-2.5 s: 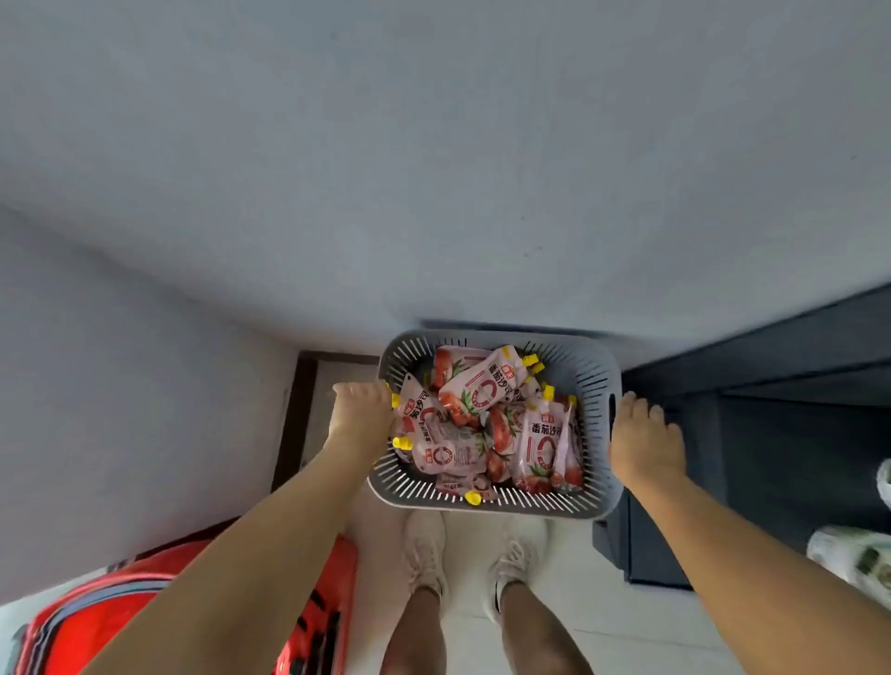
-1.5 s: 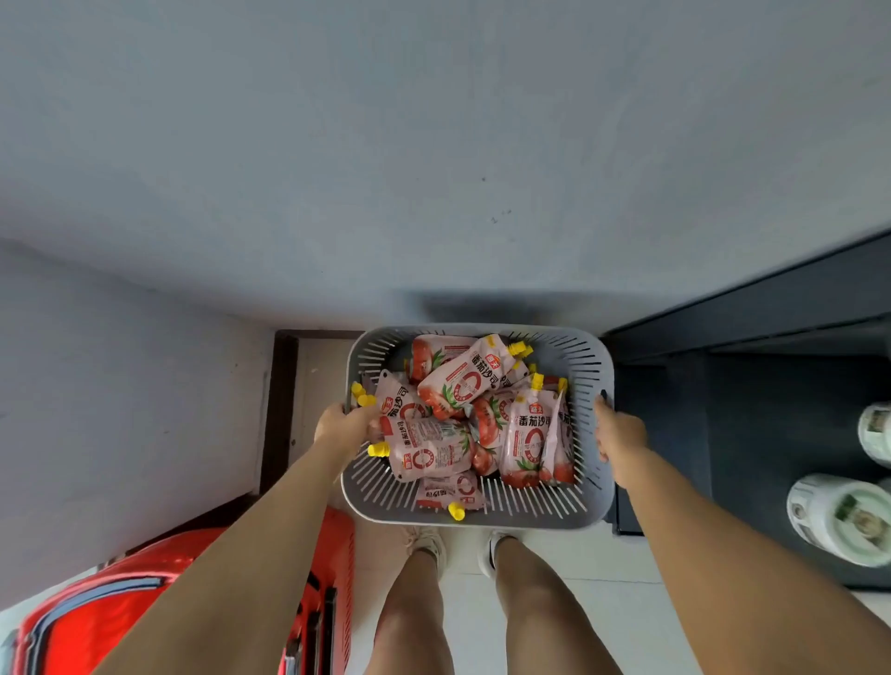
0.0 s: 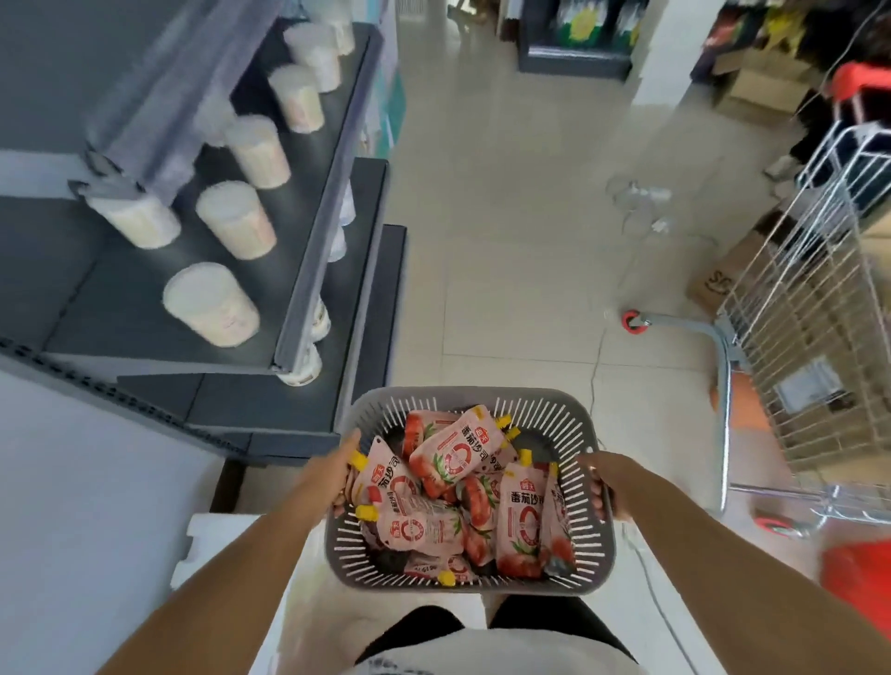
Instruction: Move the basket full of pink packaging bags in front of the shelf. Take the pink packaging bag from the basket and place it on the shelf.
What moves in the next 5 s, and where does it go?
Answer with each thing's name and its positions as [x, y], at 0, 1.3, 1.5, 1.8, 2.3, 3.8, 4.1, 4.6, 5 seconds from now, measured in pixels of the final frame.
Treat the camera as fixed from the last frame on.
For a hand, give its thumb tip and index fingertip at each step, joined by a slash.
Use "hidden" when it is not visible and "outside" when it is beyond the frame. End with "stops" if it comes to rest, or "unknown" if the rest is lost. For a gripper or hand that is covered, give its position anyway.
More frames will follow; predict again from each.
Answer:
gray plastic basket: [471, 490] [627, 101] [643, 68] [666, 18] outside outside outside stops
left hand: [360, 421]/[368, 472] [587, 11]/[561, 77] outside/[584, 54] outside/[606, 4] outside outside outside outside outside
right hand: [583, 463]/[600, 478] [699, 100]/[712, 107] [705, 68]/[719, 74] [726, 10]/[739, 12] outside outside outside outside outside

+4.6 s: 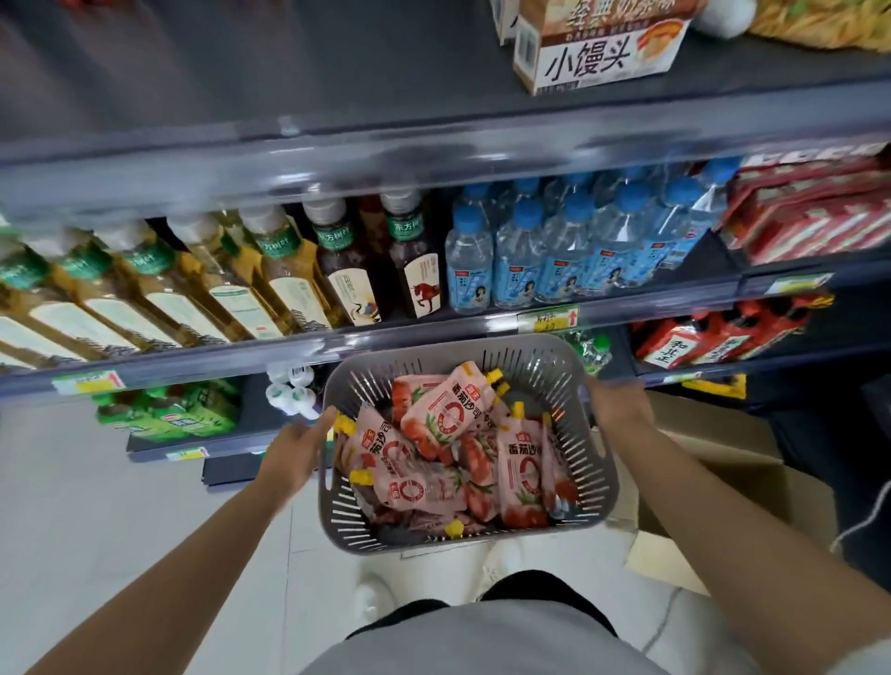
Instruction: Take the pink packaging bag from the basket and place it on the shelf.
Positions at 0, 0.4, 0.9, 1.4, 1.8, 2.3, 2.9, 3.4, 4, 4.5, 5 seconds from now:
pink ketchup pouch: [447, 411] [447, 411] [466, 397] [430, 400] [394, 393] [332, 395] outside outside outside outside outside
pink ketchup pouch: [521, 472] [521, 472] [521, 472] [519, 464] [503, 465] [465, 428] outside outside outside outside outside
left hand: [346, 404]/[327, 442] [446, 428]/[432, 378] [445, 434]/[468, 379] [443, 461]/[417, 367] [427, 451]/[374, 367] [379, 441]/[318, 363] outside outside outside outside outside
right hand: [587, 374]/[611, 394] [539, 410]/[554, 404] [522, 464]/[539, 442] [484, 451]/[521, 448] [467, 477]/[526, 436] [425, 443]/[478, 388] outside outside outside outside outside

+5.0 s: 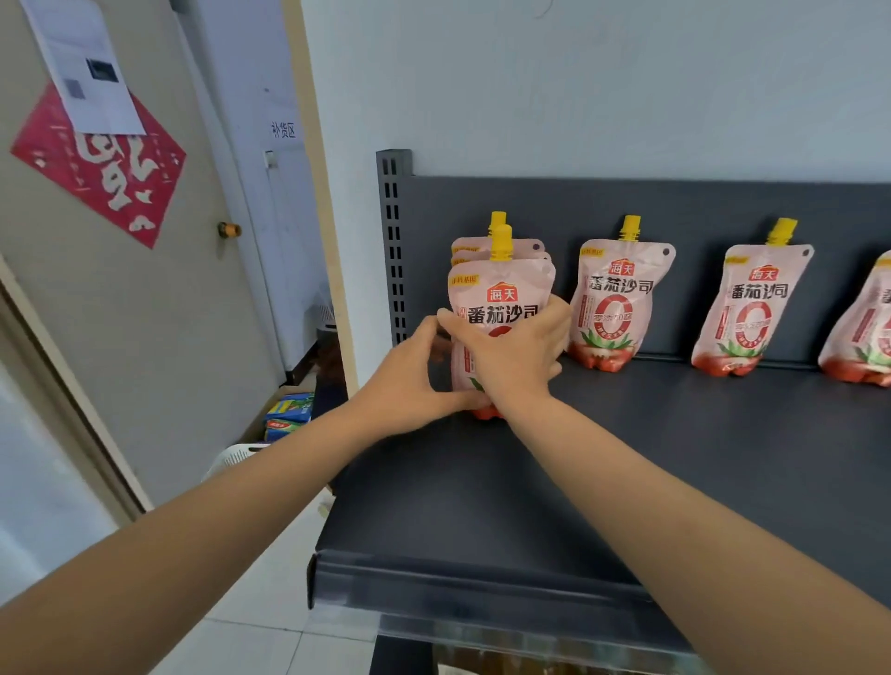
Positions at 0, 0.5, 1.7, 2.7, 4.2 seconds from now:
left hand: [492, 399]/[470, 328] [495, 403]/[457, 324] outside outside outside
right hand: [441, 309]/[533, 294] [462, 346]/[583, 295] outside outside outside

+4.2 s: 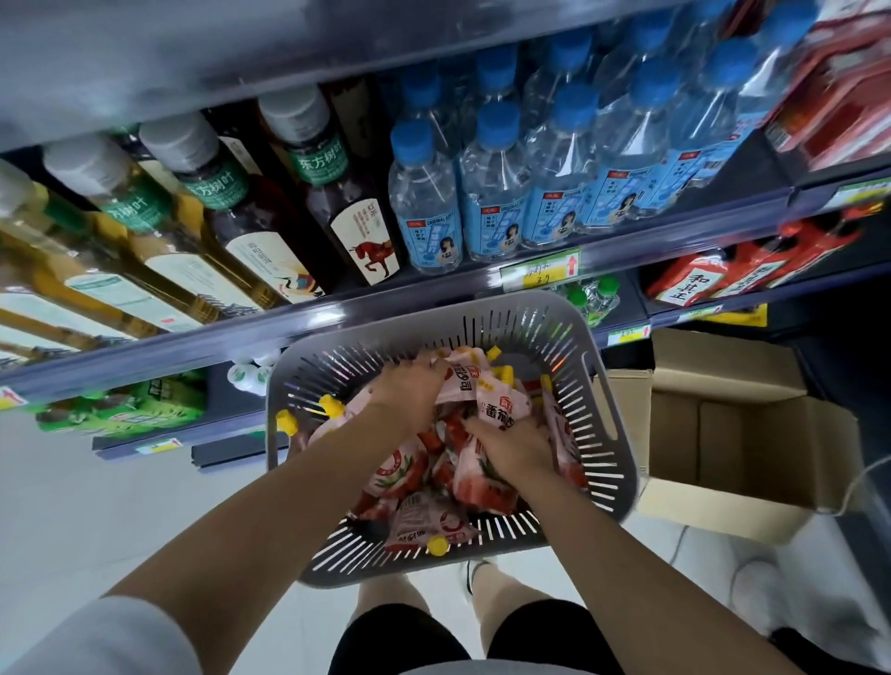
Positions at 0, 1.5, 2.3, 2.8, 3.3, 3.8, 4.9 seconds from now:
pink ketchup pouch: [439, 379] [345, 377] outside outside outside outside hidden
pink ketchup pouch: [493, 438] [459, 400] outside outside outside outside outside
left hand: [422, 412]/[439, 358] [358, 450]/[300, 350] unknown
right hand: [462, 417]/[486, 431] [389, 417]/[510, 347] unknown

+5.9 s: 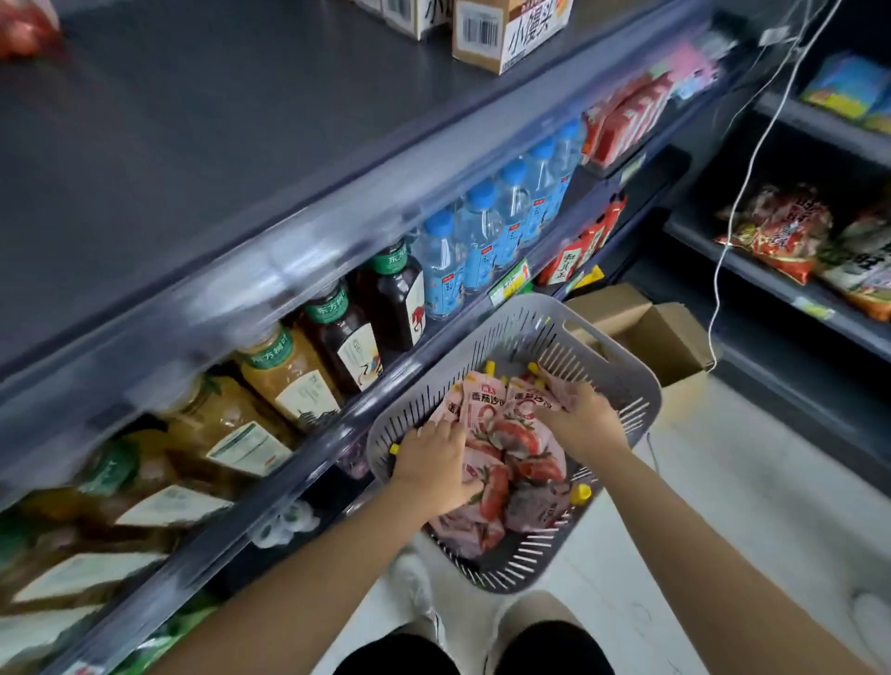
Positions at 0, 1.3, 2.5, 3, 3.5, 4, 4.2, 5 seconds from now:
pink ketchup pouch: hidden [462, 458] [406, 592] hidden hidden hidden hidden hidden
pink ketchup pouch: hidden [542, 442] [505, 450] hidden hidden hidden hidden hidden
left hand: [486, 473]/[459, 420] [496, 439]/[414, 472] [462, 550]/[285, 509] unknown
right hand: [535, 406]/[561, 384] [515, 466]/[527, 432] [447, 479]/[483, 369] unknown

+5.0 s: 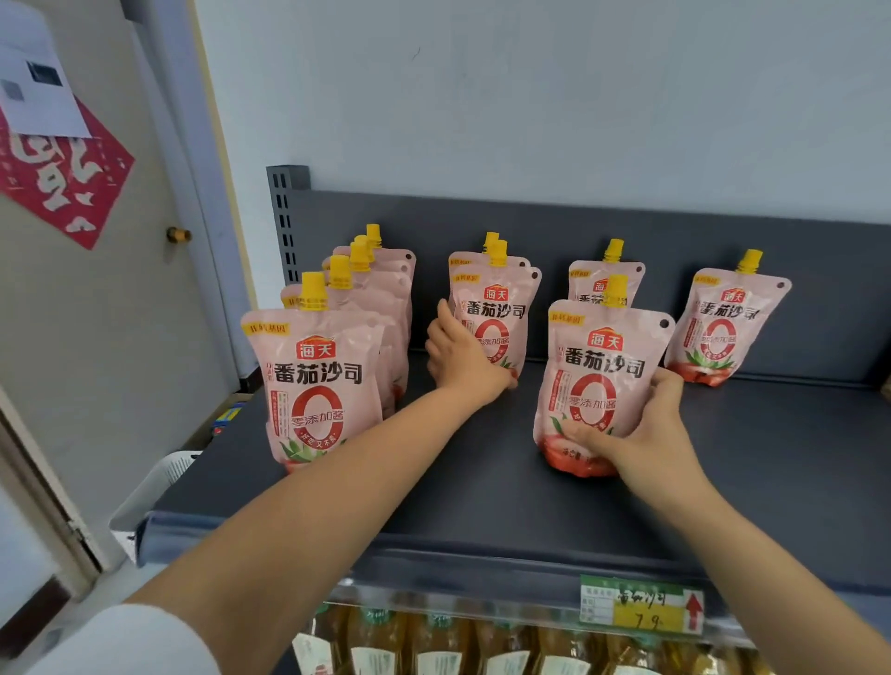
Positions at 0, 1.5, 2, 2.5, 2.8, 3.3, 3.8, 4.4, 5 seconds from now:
pink ketchup pouch: [491, 320] [491, 280] stops
pink ketchup pouch: [599, 388] [495, 345] stops
left hand: [517, 371]/[443, 301] [701, 474]/[624, 347] outside outside outside outside outside outside outside
right hand: [566, 430]/[621, 374] [777, 498]/[880, 435] outside outside outside outside outside outside outside

